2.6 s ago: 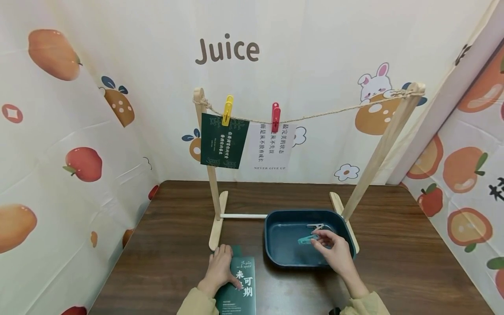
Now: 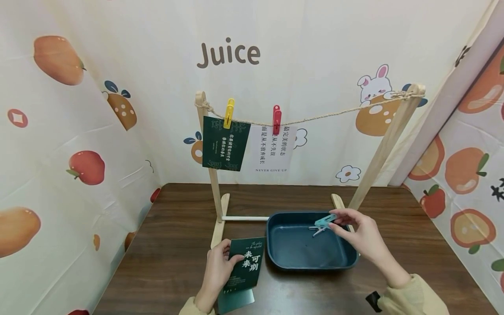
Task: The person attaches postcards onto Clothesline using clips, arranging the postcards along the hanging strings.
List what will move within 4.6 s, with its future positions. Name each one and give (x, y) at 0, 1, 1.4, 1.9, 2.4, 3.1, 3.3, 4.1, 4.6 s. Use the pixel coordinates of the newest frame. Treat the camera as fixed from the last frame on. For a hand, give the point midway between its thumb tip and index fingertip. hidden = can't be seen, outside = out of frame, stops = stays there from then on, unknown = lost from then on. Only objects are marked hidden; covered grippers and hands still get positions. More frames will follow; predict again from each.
green postcard reading 未来可期: (244, 263) (262, 239) (270, 227) (278, 216) (289, 205) (300, 192) (304, 188) (313, 170) (319, 163)
light blue clothespin: (325, 220) (334, 189) (336, 175) (334, 160) (334, 147) (333, 133) (332, 129) (330, 114) (329, 108)
left hand: (240, 255) (259, 234) (266, 222) (273, 209) (286, 197) (296, 183) (300, 178) (309, 158) (314, 152)
right hand: (333, 220) (341, 187) (341, 171) (339, 154) (338, 141) (336, 125) (335, 120) (331, 103) (329, 97)

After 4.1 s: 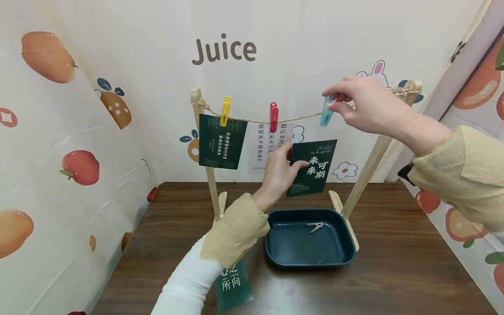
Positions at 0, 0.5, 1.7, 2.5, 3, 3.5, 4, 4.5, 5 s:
green postcard reading 未来可期: (311, 167) (316, 160) (320, 149) stops
light blue clothespin: (328, 111) (326, 105) (326, 98) (325, 104) (324, 109) (324, 110) stops
left hand: (306, 155) (311, 149) (313, 138) (315, 136) (314, 134) (315, 133) (315, 135) (312, 138) (305, 150)
right hand: (329, 100) (327, 94) (327, 85) (325, 88) (323, 94) (320, 97) (319, 101) stops

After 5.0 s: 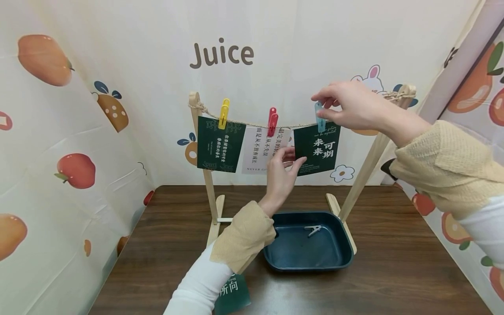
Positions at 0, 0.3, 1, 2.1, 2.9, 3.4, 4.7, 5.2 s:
left hand: (303, 153) (298, 159) (285, 179) (274, 217) (269, 233) (266, 239) (265, 245) (264, 245)
right hand: (316, 106) (318, 106) (336, 106) (330, 168) (310, 202) (301, 217) (306, 229) (307, 232)

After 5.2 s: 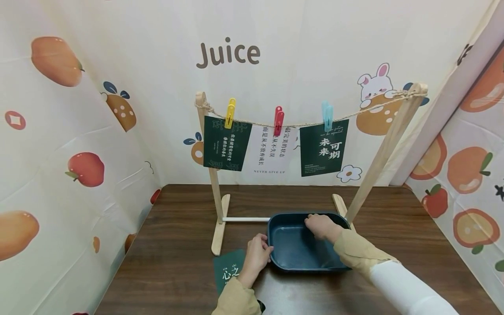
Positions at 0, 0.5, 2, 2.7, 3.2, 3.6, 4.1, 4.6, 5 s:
green postcard reading 心之所向: (231, 273) (231, 273) (231, 273) (231, 273) (231, 273) (231, 273) (238, 281) stops
gray clothespin: hidden hidden hidden hidden (318, 215) (319, 215) (320, 216) (323, 225) (324, 231)
left hand: (270, 246) (270, 246) (270, 245) (259, 246) (238, 256) (228, 262) (221, 266) stops
right hand: (313, 233) (315, 236) (314, 235) (313, 228) (317, 224) (315, 220) (318, 220) (324, 225) (326, 231)

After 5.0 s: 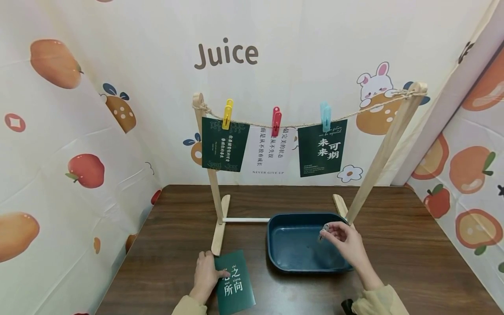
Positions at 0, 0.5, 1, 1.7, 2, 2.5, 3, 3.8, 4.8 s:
green postcard reading 心之所向: (234, 283) (235, 282) (235, 283) (236, 281) (237, 280) (241, 276) (248, 270) (273, 249) (307, 226)
gray clothespin: (324, 232) (326, 239) (327, 242) (328, 242) (331, 240) (341, 233) (350, 225) (357, 202) (371, 168)
left hand: (220, 269) (221, 272) (221, 272) (222, 265) (223, 264) (231, 265) (236, 263) (263, 241) (297, 217)
right hand: (326, 231) (330, 237) (334, 241) (336, 241) (340, 239) (351, 234) (359, 224) (366, 201) (379, 165)

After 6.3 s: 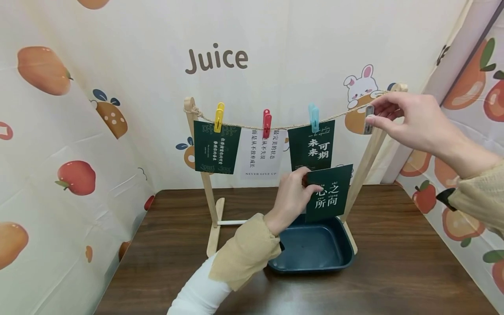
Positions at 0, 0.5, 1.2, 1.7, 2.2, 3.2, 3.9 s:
green postcard reading 心之所向: (328, 192) (337, 184) (350, 172) (360, 162) (367, 153) (369, 141) (368, 138)
gray clothespin: (369, 120) (374, 107) (373, 92) (372, 87) (372, 84) (367, 89) (366, 92)
left hand: (321, 183) (332, 173) (344, 161) (352, 152) (360, 142) (362, 130) (361, 128)
right hand: (371, 115) (376, 100) (377, 85) (378, 77) (379, 74) (371, 75) (368, 78)

